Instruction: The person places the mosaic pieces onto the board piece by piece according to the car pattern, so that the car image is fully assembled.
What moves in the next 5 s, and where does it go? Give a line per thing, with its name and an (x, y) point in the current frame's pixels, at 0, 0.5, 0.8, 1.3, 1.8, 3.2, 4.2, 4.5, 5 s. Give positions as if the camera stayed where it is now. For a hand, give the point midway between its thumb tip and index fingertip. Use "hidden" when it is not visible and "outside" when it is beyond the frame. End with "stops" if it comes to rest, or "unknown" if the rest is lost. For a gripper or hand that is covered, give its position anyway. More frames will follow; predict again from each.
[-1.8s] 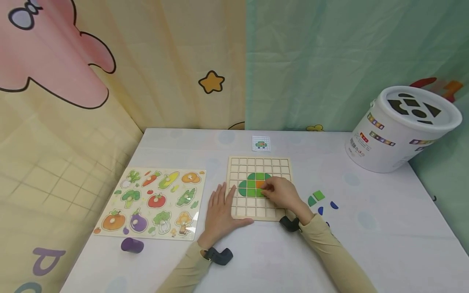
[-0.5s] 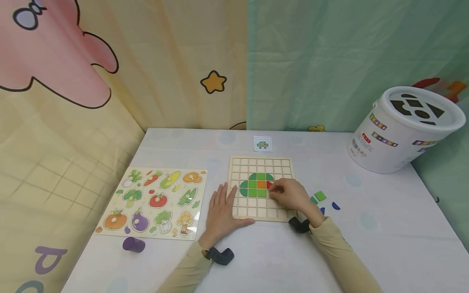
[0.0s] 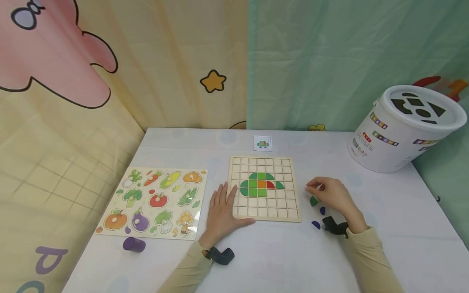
light green square tile: (320, 195) (320, 195) (322, 193) (321, 190) (320, 189) (271, 193) stops
right hand: (307, 190) (321, 197) (325, 195) (322, 194) (322, 191) (273, 195) stops

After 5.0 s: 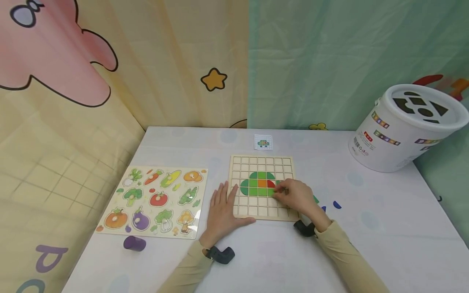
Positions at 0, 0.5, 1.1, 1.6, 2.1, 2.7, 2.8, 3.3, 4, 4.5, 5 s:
dark green quarter-circle tile: (316, 199) (316, 199) (315, 199) (311, 198) (310, 199) (307, 196) (304, 194) (290, 191) (280, 192) stops
right hand: (274, 195) (304, 189) (315, 204) (313, 203) (312, 203) (309, 200) (306, 198) (291, 191) (280, 192) (280, 191) (284, 194)

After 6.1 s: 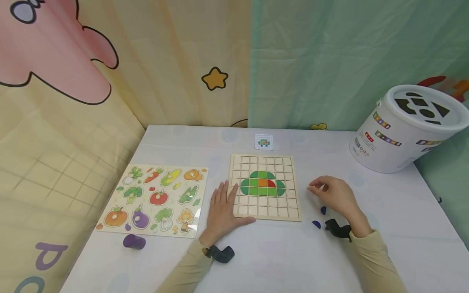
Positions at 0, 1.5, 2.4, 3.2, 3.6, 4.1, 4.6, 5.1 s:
blue semicircle tile: (323, 210) (319, 207) (313, 204) (262, 199) (253, 199) stops
right hand: (309, 189) (319, 211) (312, 206) (261, 202) (252, 201) (252, 201) (262, 198) (303, 200)

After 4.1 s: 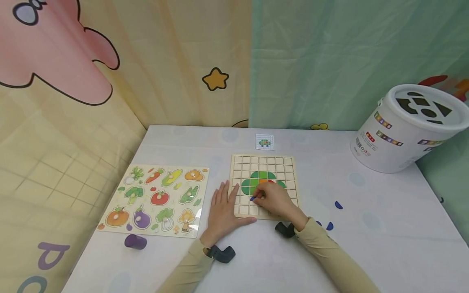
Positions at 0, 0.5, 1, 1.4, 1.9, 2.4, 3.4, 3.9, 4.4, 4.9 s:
blue semicircle tile: (317, 224) (317, 224) (317, 224) (318, 225) (316, 222) (316, 223) (284, 206) (262, 199) (254, 200) (254, 201)
right hand: (253, 201) (262, 199) (304, 200) (314, 221) (316, 225) (316, 227) (282, 210) (261, 204) (252, 204) (252, 204)

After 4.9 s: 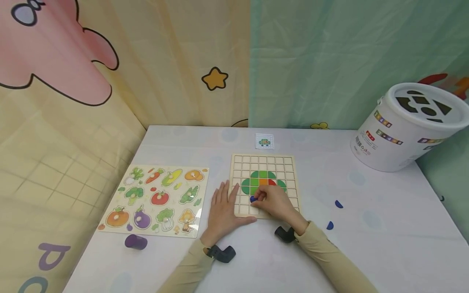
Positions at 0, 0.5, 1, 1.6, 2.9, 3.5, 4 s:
blue semicircle tile: (339, 204) (339, 204) (339, 204) hidden (336, 207) (332, 210) (330, 207)
right hand: (252, 204) (252, 204) (263, 201) (317, 195) (334, 211) stops

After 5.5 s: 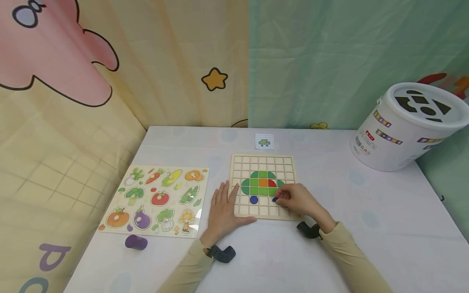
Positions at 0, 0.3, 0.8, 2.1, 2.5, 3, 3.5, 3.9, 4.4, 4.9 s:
blue semicircle tile: (330, 226) (330, 226) (330, 226) (330, 226) (330, 226) (324, 222) (322, 216) (323, 219) (313, 211) (288, 201)
right hand: (276, 202) (272, 201) (272, 201) (312, 213) (328, 229) (325, 225) (323, 220) (324, 223) (312, 215) (288, 204)

